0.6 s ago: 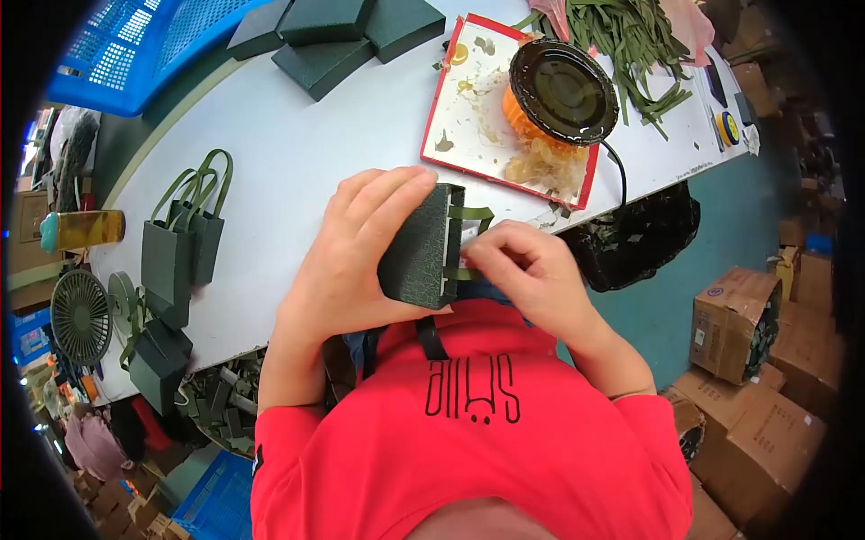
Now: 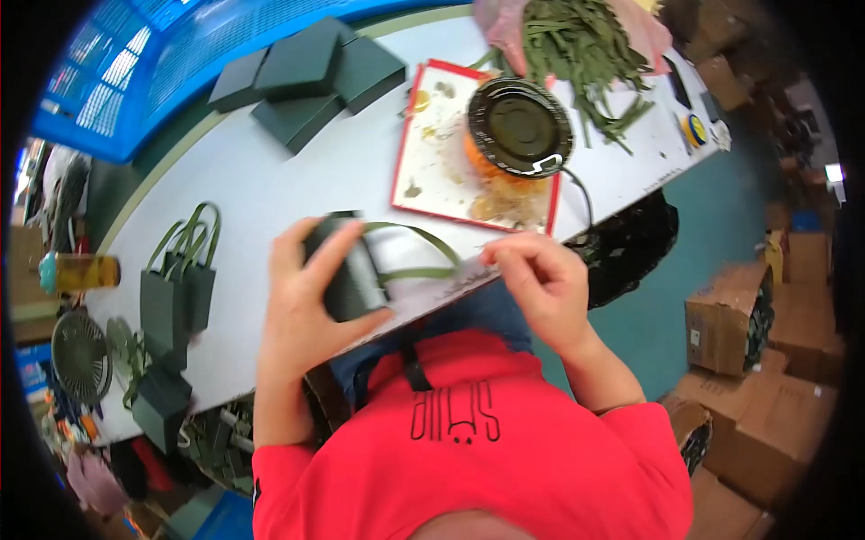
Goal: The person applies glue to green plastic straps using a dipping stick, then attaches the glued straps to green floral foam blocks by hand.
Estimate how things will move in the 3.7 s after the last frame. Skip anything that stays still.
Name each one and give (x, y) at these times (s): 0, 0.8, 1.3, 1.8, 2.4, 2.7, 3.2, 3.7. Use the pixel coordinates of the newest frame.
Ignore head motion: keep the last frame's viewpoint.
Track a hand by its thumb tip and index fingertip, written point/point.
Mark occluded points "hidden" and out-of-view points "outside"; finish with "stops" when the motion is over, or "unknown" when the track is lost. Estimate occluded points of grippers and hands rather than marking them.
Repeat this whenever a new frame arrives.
dark green box with strap handle: (346, 267) (241, 260) (302, 272) stops
green strap: hidden hidden hidden hidden hidden (616, 108) (630, 108) (669, 197)
left hand: (376, 311)/(356, 229) (264, 283)/(244, 293) (322, 309)/(303, 239) stops
right hand: (504, 254)/(491, 257) (600, 111)/(602, 105) (587, 130)/(590, 121) (616, 119)/(615, 119) (599, 121)/(599, 113) (620, 105)/(617, 98) (639, 86)/(635, 87) (706, 187)/(694, 188)

